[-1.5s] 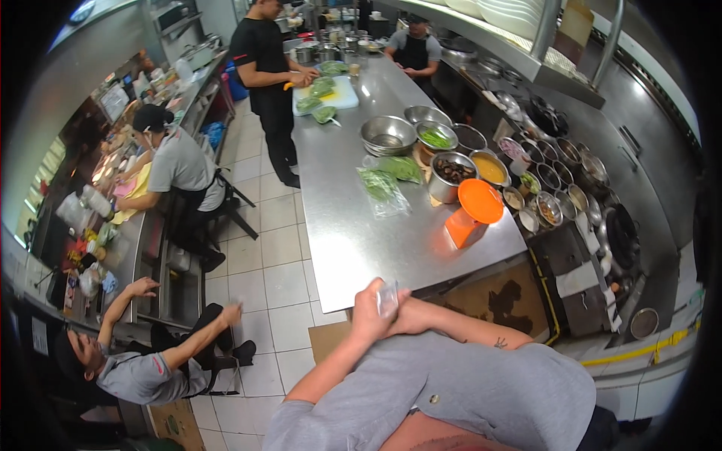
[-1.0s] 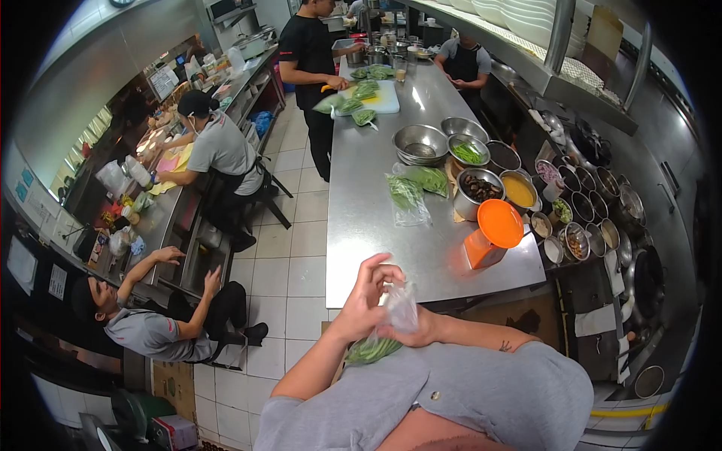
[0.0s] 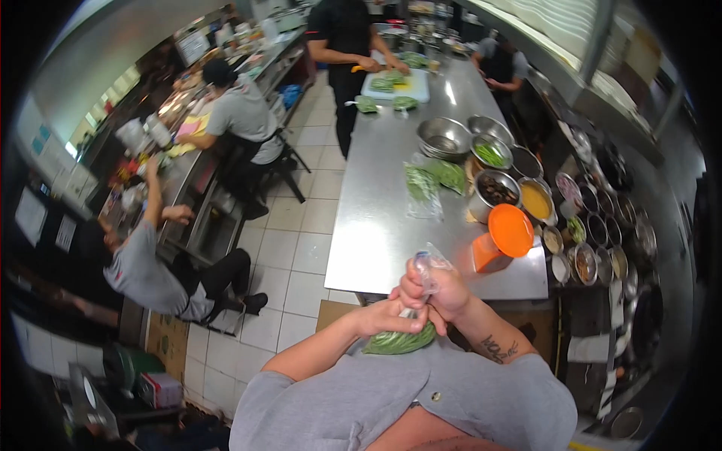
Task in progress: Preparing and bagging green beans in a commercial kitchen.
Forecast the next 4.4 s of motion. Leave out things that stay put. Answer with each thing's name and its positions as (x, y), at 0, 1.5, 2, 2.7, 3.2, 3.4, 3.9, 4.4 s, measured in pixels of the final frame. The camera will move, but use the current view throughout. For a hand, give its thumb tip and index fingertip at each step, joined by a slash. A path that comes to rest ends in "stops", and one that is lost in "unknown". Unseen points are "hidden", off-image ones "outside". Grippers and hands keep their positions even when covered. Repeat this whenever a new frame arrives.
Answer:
clear plastic bag of green beans: (400, 336) (366, 348) (372, 259) (422, 293) (391, 296) (379, 297) (371, 274) (378, 272)
left hand: (420, 327)/(419, 325) (393, 339)/(394, 331) (372, 284)/(376, 275) (404, 280)/(406, 283) (384, 286)/(387, 284) (369, 284)/(370, 277) (370, 276)/(373, 271) (380, 276)/(385, 273)
right hand: (414, 267)/(423, 281) (410, 319)/(422, 311) (389, 286)/(383, 301) (405, 272)/(404, 275) (388, 277)/(389, 275) (377, 274)/(377, 274) (376, 277)/(378, 275) (385, 280)/(387, 278)

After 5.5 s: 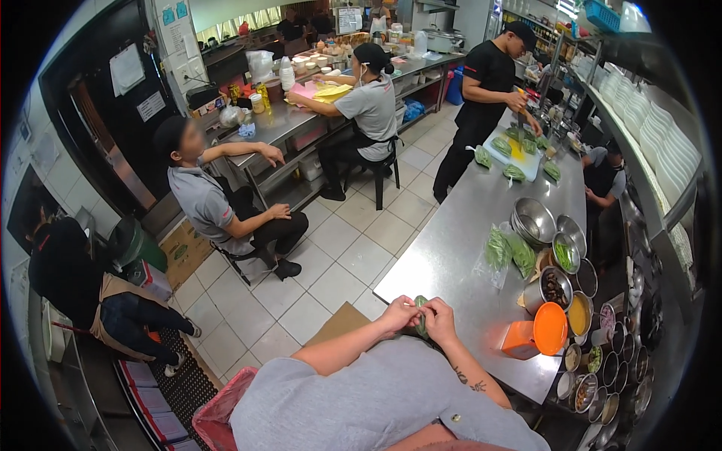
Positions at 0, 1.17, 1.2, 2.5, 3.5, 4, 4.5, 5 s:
clear plastic bag of green beans: (421, 317) (426, 304) (426, 304) (428, 307) (438, 283) (494, 167) stops
clear plastic bag of green beans: (498, 251) (498, 251) (498, 251) (498, 251) (498, 251) (500, 257) (483, 266) (424, 322)
left hand: (419, 304)/(419, 307) (427, 316)/(426, 315) (426, 315)/(426, 313) (430, 317)/(430, 314) (388, 303)/(390, 294) (391, 301)/(392, 292) (400, 313)/(399, 298) (429, 315)/(433, 310)
right hand: (425, 306)/(425, 308) (435, 313)/(435, 315) (434, 312)/(435, 314) (437, 308)/(437, 313) (440, 287)/(445, 283) (494, 283)/(510, 284) (497, 263)/(495, 267) (454, 296)/(448, 304)

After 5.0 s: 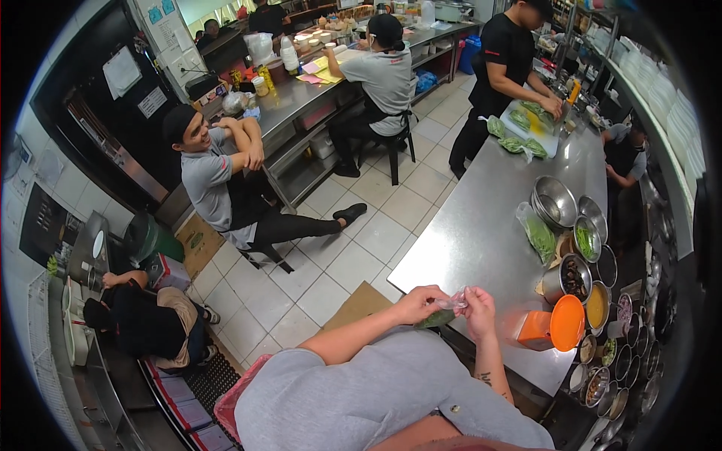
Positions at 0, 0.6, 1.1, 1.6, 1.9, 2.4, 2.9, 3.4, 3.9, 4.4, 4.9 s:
clear plastic bag of green beans: (438, 315) (424, 321) (424, 327) (433, 287) (440, 307) (427, 302) (406, 339) (423, 336) (428, 331) (425, 316) (440, 330)
left hand: (443, 306)/(447, 300) (437, 312)/(452, 299) (448, 305)/(457, 319) (428, 256)/(434, 242) (442, 282)/(442, 273) (448, 279)/(445, 276) (422, 326)/(454, 283) (450, 311)/(457, 329) (437, 299)/(431, 315) (428, 272)/(430, 285) (455, 331)/(442, 322)
right hand: (469, 287)/(463, 296) (434, 308)/(430, 303) (439, 280)/(434, 272) (444, 284)/(431, 270) (437, 292)/(429, 278) (424, 312)/(426, 283) (425, 304)/(425, 301) (446, 272)/(441, 275) (481, 267)/(469, 286) (442, 317)/(441, 302) (418, 353)/(410, 339)

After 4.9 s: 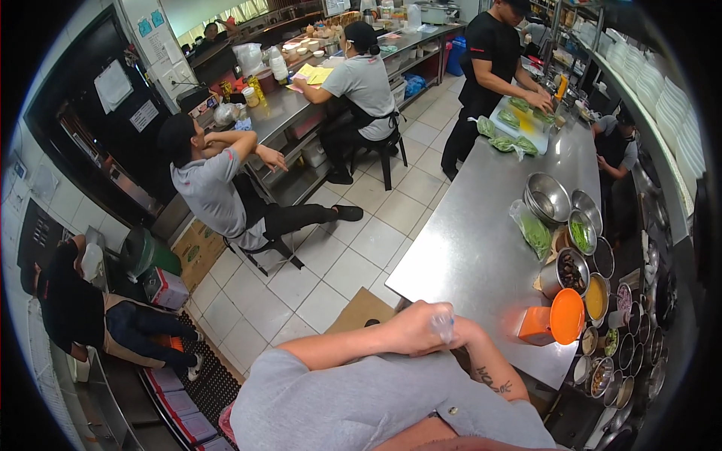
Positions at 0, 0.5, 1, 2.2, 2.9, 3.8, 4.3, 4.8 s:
clear plastic bag of green beans: (440, 330) (399, 355) (409, 348) (419, 355) (414, 352) (422, 281) (487, 321) (449, 306)
left hand: (455, 331)/(442, 323) (471, 348)/(471, 325) (413, 301)/(454, 272) (443, 339)/(432, 357) (437, 328)/(426, 347) (444, 275)/(440, 269) (499, 296)/(497, 292) (444, 289)/(447, 288)
right hand: (419, 355)/(411, 341) (396, 346)/(391, 333) (412, 340)/(409, 329) (467, 274)/(453, 305) (488, 305)/(493, 297) (469, 274)/(464, 289) (487, 285)/(477, 280) (451, 289)/(452, 288)

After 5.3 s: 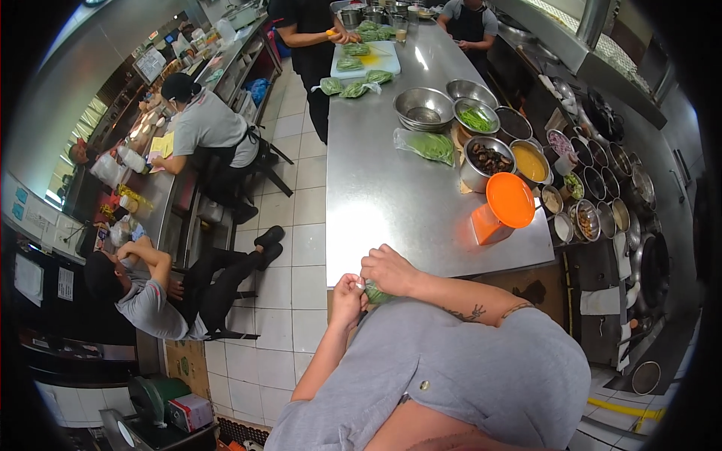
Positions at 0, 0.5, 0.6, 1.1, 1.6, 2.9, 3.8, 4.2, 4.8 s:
clear plastic bag of green beans: (376, 292) (371, 279) (369, 264) (380, 260) (392, 263) (389, 270) (405, 282) (396, 285) (373, 183)
left hand: (362, 277)/(361, 283) (363, 275)/(365, 274) (362, 271)/(364, 269) (374, 263)/(375, 262) (385, 260)/(387, 262) (384, 259)/(385, 257) (399, 267)/(400, 260) (393, 267)/(399, 268) (357, 263)/(344, 250)
right hand: (374, 276)/(371, 277) (371, 275)/(370, 272) (372, 277)/(372, 273) (381, 266)/(380, 263) (390, 260)/(392, 259) (387, 254)/(388, 255) (403, 255)/(402, 256) (399, 256)/(398, 245) (378, 186)/(377, 186)

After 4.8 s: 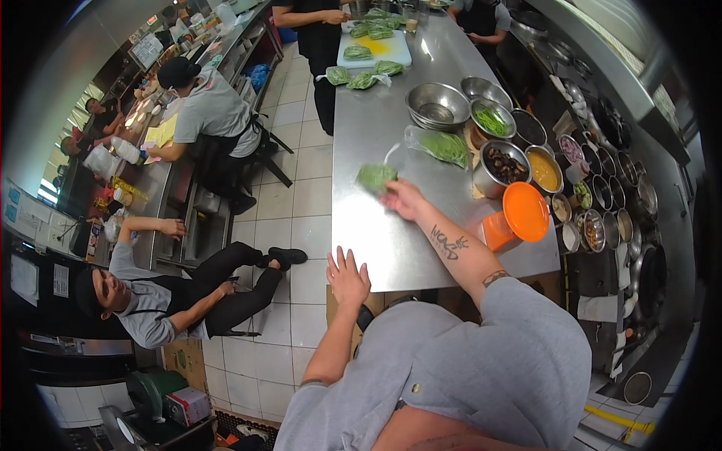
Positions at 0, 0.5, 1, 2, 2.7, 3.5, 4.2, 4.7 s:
clear plastic bag of green beans: (377, 178) (384, 72) stops
clear plastic bag of green beans: (441, 147) (438, 141) (416, 181) (403, 272) (417, 259) (430, 302) (444, 326) (456, 382)
left hand: (361, 265)/(348, 252) (362, 268)/(347, 254) (361, 264)/(344, 248) (383, 226)/(380, 231) (403, 237)/(401, 232) (372, 269)/(382, 246) (417, 275)/(402, 249) (376, 323)/(424, 294)
right hand: (385, 185)/(383, 184) (425, 156)/(432, 139) (440, 157)/(437, 160) (421, 231)/(425, 216) (399, 265)/(399, 237) (425, 231)/(401, 244) (430, 245)/(409, 231) (412, 320)/(402, 321)

